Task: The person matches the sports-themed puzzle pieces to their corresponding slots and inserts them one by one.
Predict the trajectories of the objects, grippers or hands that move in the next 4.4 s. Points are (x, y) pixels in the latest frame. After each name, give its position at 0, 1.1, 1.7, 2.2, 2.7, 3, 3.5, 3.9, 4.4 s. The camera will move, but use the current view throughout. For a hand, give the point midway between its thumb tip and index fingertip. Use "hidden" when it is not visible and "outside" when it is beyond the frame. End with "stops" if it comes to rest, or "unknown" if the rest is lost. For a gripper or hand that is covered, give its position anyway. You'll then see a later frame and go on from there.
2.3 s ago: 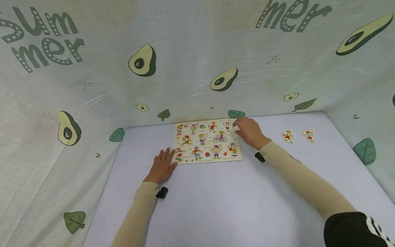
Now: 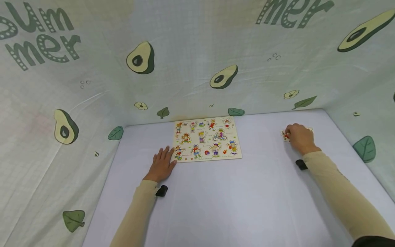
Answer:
running child puzzle piece in red: (286, 135) (247, 129) (229, 125) (215, 124) (212, 125) stops
right hand: (292, 134) (251, 127) (231, 124) (217, 122) (214, 123) (213, 122) (213, 122) (219, 121) (240, 122)

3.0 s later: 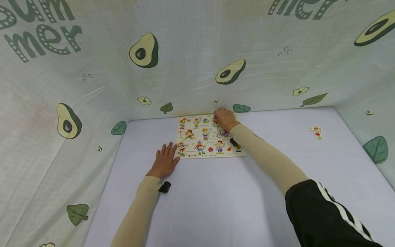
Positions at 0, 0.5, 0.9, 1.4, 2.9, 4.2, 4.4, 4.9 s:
child puzzle piece with raised arms: (316, 132) (316, 132) (316, 132) (316, 132) (318, 132) (315, 132) (311, 133) (295, 130)
right hand: (217, 119) (217, 119) (223, 118) (246, 119) (321, 132) (325, 132) (320, 131) (302, 128)

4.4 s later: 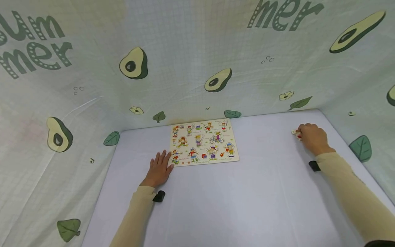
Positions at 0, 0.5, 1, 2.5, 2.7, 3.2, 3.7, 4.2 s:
child puzzle piece with raised arms: (297, 134) (282, 133) (265, 131) (226, 126) stops
right hand: (306, 133) (290, 130) (271, 128) (229, 124) (228, 124) stops

